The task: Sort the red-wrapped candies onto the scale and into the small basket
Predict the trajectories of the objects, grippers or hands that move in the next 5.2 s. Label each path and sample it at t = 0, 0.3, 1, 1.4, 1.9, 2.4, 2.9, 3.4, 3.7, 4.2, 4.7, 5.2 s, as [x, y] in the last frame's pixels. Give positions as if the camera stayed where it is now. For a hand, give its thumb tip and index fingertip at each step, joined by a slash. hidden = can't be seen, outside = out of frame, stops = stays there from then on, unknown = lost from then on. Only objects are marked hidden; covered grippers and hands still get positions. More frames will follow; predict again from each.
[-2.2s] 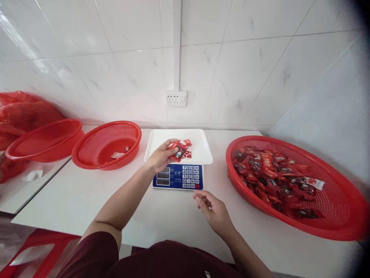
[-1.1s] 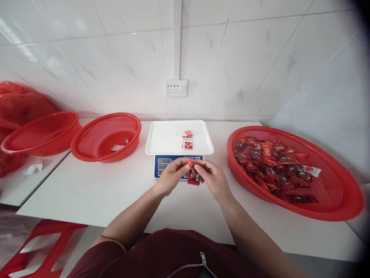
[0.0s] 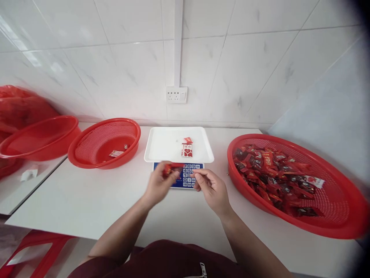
bunch of red-wrapped candies: [172, 169] [114, 139] hidden hidden hidden hidden hidden hidden hidden hidden hidden hidden
white and red candy packet: [187, 151] [187, 151] [189, 150] [196, 148] [199, 171] [192, 167] [192, 173] [125, 141] [115, 144] [102, 149] stops
small orange-red candy: [187, 141] [187, 141] [192, 143] [200, 146] [207, 167] [211, 168] [198, 177] [125, 136] hidden hidden hidden hidden
left hand: [178, 170]/[174, 166] [118, 141]/[114, 137] [192, 150]/[192, 144] [197, 152]/[201, 149] [203, 173]/[202, 159] [196, 167]/[197, 159] [200, 175]/[199, 174] [129, 136]/[127, 134] [118, 140]/[109, 134] [198, 207]/[203, 198] [201, 210]/[205, 206] [202, 210]/[205, 208]
right hand: [196, 174]/[192, 173] [200, 177]/[196, 175] [213, 185]/[208, 183] [212, 174]/[209, 167] [209, 166]/[208, 164] [214, 166]/[212, 162] [199, 172]/[200, 179] [210, 176]/[206, 172] [223, 179]/[217, 176] [257, 193]/[255, 166] [286, 162]/[282, 149] [259, 200]/[253, 178]

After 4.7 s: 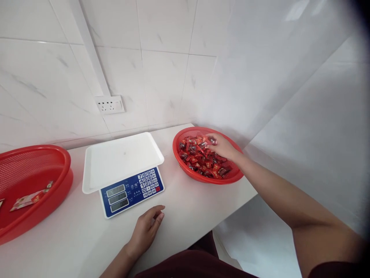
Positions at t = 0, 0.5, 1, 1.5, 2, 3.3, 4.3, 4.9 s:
handful of red-wrapped candies: hidden hidden hidden [207, 146] [138, 191] [149, 206] [153, 206] [153, 201]
red and black candy packet: hidden hidden hidden hidden [138, 171] [121, 157] stops
left hand: [165, 214]/[168, 208] [165, 214]/[169, 210] [164, 214]/[168, 212] [166, 207]/[167, 201] [134, 182]/[137, 167] [158, 205]/[158, 197] [162, 204]/[164, 203] [163, 202]/[164, 199]
right hand: [208, 145]/[204, 137] [203, 179]/[196, 164] [206, 161]/[202, 156] [199, 149]/[202, 147] [142, 197]/[125, 191] [127, 161]/[120, 140] [199, 166]/[197, 167] [204, 172]/[198, 172]

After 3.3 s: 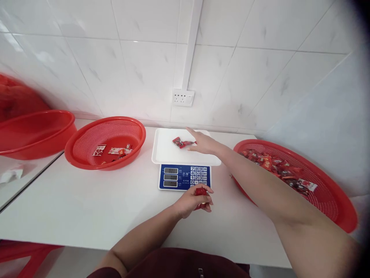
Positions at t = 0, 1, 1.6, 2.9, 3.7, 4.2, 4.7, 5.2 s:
handful of red-wrapped candies: [201, 196] [205, 199] [205, 195] [199, 208] [190, 201] [190, 206] stops
orange-red candy with yellow lettering: hidden hidden hidden hidden [216, 189] [198, 149] [189, 151] [190, 155]
left hand: [213, 200]/[211, 193] [217, 202]/[216, 202] [217, 200]/[215, 198] [196, 183]/[209, 192] [187, 179]/[202, 191] [192, 185]/[207, 203] [191, 183]/[206, 201] [195, 186]/[207, 200]
right hand: [188, 149]/[186, 128] [266, 185]/[260, 185] [269, 194]/[258, 191] [205, 202]/[196, 199] [206, 193]/[195, 183] [199, 139]/[195, 137] [191, 143]/[188, 133] [208, 207]/[199, 192]

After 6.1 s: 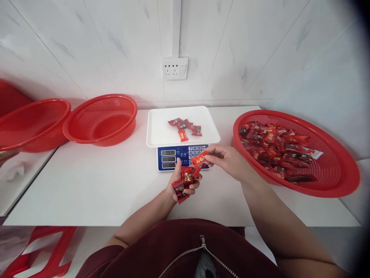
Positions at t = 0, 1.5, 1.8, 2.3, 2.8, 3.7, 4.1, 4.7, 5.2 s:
handful of red-wrapped candies: [185, 184] [191, 188] [191, 189] [190, 188] [190, 189] hidden hidden hidden hidden
orange-red candy with yellow lettering: [200, 159] [208, 138] [200, 135] [187, 132] stops
dark red candy with gold label: [188, 177] [178, 128] stops
red and black candy packet: hidden hidden hidden hidden hidden [221, 165] [220, 157] [200, 128] hidden
left hand: [180, 157]/[200, 170] [197, 172]/[205, 176] [197, 173]/[205, 176] [196, 172]/[204, 175] [195, 166]/[201, 176] [192, 174]/[202, 187] [193, 198]/[193, 183] [200, 196]/[198, 185] [204, 196]/[195, 171]
right hand: [204, 156]/[202, 157] [210, 134]/[211, 135] [206, 128]/[205, 121] [206, 178]/[197, 167] [203, 187]/[192, 175] [227, 161]/[219, 161] [225, 156]/[220, 156] [204, 134]/[201, 121] [197, 210]/[188, 188]

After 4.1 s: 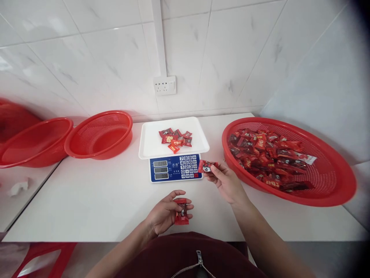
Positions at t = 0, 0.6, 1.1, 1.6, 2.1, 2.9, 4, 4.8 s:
red and black candy packet: [207, 168] [186, 140] hidden hidden hidden hidden hidden hidden
red and black candy packet: [182, 212] [183, 212] [190, 213] [218, 177] hidden hidden hidden hidden
left hand: [182, 210]/[183, 194] [188, 208]/[188, 196] [193, 208]/[187, 182] [191, 200]/[195, 191] [169, 169]/[168, 170] unknown
right hand: [211, 166]/[208, 166] [189, 145]/[188, 133] [187, 223]/[178, 200] [214, 180]/[212, 165] [214, 183]/[206, 175] [193, 202]/[184, 200] stops

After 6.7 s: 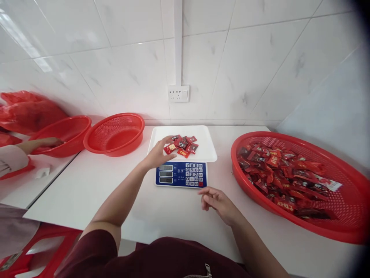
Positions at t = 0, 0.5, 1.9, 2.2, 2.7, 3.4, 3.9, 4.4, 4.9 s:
dark red candy with gold label: [170, 148] hidden hidden hidden hidden hidden [169, 145] [163, 138] [160, 147]
left hand: [175, 155]/[174, 137] [176, 149]/[175, 142] [187, 149]/[190, 145] [185, 149]/[189, 147] [177, 133]/[178, 129] [176, 139]/[175, 137] [169, 148]/[171, 143] [161, 135]/[165, 138] [158, 143]/[160, 148]
right hand: [202, 196]/[198, 195] [193, 210]/[192, 211] [193, 207]/[190, 206] [193, 207]/[189, 204] [193, 206]/[189, 202] stops

